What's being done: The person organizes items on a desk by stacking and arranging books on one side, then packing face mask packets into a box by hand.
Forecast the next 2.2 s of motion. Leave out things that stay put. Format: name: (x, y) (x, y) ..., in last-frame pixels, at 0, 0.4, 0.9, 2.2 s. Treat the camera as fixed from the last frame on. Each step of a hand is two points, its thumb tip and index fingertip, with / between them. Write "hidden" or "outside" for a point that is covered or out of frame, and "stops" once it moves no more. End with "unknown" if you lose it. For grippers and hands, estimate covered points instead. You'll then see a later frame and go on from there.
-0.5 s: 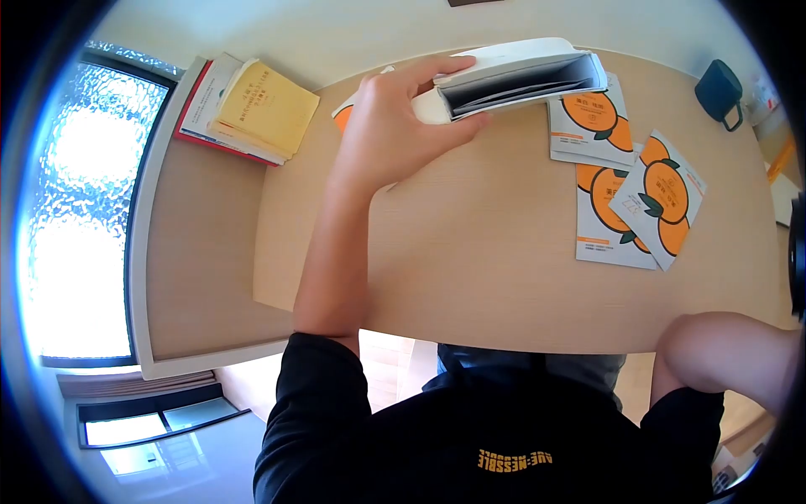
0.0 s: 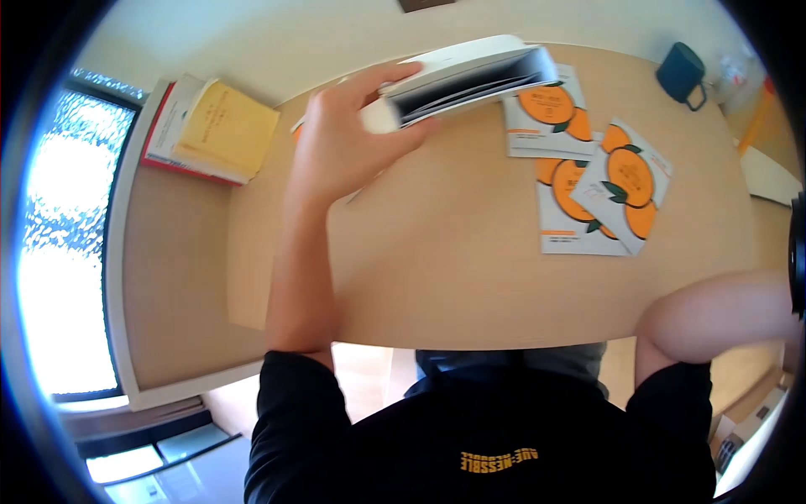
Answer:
white face mask box: (463, 81) (462, 82) (461, 84) (455, 100)
orange-print face mask packet: (549, 110) (549, 110) (547, 104) outside
left hand: (428, 124)/(415, 70) (426, 126)/(417, 73) (427, 127)/(415, 71) (427, 132)/(412, 89)

